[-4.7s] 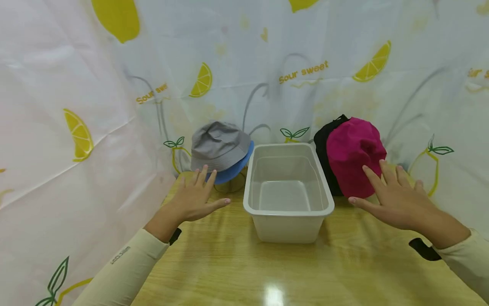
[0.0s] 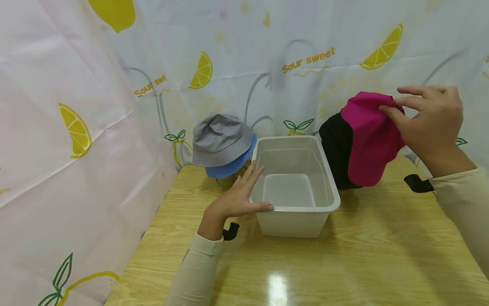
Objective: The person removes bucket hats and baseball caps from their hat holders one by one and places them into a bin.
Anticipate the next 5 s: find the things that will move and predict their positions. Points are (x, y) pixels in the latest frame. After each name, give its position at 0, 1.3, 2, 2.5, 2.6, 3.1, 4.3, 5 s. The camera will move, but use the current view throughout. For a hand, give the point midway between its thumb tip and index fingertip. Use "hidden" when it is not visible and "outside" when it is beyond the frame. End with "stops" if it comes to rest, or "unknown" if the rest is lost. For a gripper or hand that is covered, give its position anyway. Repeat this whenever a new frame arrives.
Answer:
magenta baseball cap: (371, 136) (323, 124) (299, 140) (295, 154) (296, 157) (296, 166) (295, 179) (292, 182)
right hand: (388, 99) (330, 84) (300, 104) (294, 122) (294, 124) (292, 137) (288, 157) (290, 164)

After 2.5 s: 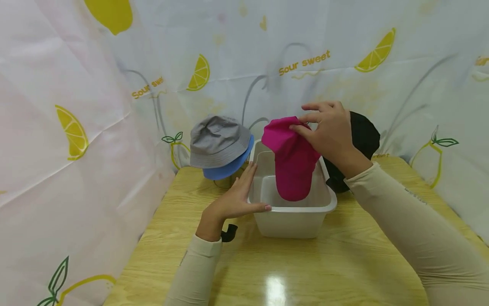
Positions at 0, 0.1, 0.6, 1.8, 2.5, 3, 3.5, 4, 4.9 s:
magenta baseball cap: (293, 155) (293, 158) (293, 166) (292, 180) (289, 183) (282, 187) (282, 187) (282, 188) (281, 191)
right hand: (291, 123) (291, 125) (289, 138) (285, 158) (287, 165) (288, 167) (284, 166) (270, 173) (268, 190)

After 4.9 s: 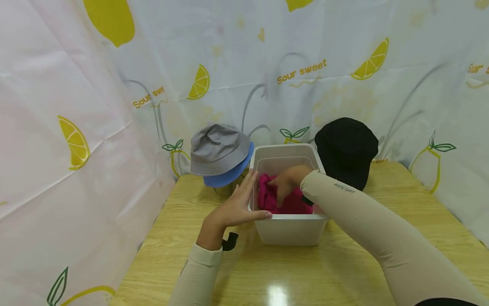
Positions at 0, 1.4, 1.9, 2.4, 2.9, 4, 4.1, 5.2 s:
right hand: (268, 196) (285, 150) (301, 133) (327, 121) (339, 119) (346, 121) (346, 121) (351, 121)

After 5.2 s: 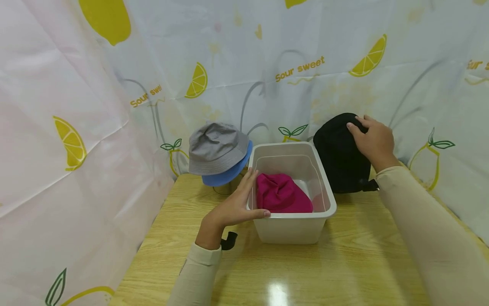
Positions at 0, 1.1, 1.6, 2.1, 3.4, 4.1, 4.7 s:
plain black cap: (342, 152) (348, 134) (347, 123) (333, 124) (293, 147) (284, 167) (284, 179)
right hand: (350, 119) (355, 93) (353, 78) (336, 74) (288, 99) (280, 127) (277, 145)

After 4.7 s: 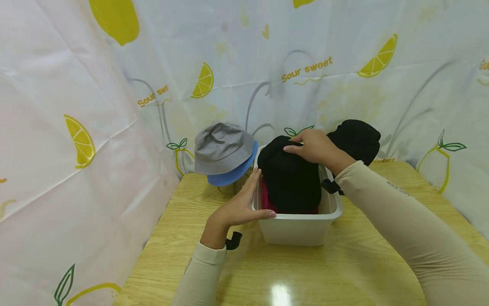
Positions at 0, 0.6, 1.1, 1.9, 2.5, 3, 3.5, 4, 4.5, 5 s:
plain black cap: (290, 177) (290, 183) (289, 184) (289, 190) (291, 193) (290, 195) (291, 195) (291, 193) stops
right hand: (283, 145) (276, 158) (270, 160) (270, 177) (270, 184) (268, 189) (265, 186) unknown

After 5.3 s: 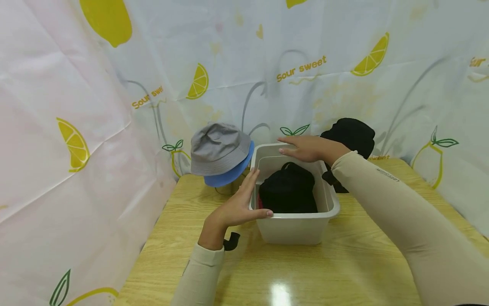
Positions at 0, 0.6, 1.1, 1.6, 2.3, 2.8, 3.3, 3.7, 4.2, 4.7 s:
black cap with white logo: (351, 140) (351, 140) (351, 140) (351, 140) (346, 150) stops
left hand: (261, 190) (261, 190) (261, 190) (259, 187) (250, 184) stops
right hand: (274, 145) (300, 124) (327, 123) (345, 132) (353, 142) (355, 145) (356, 145) (360, 142) (366, 138) (373, 135)

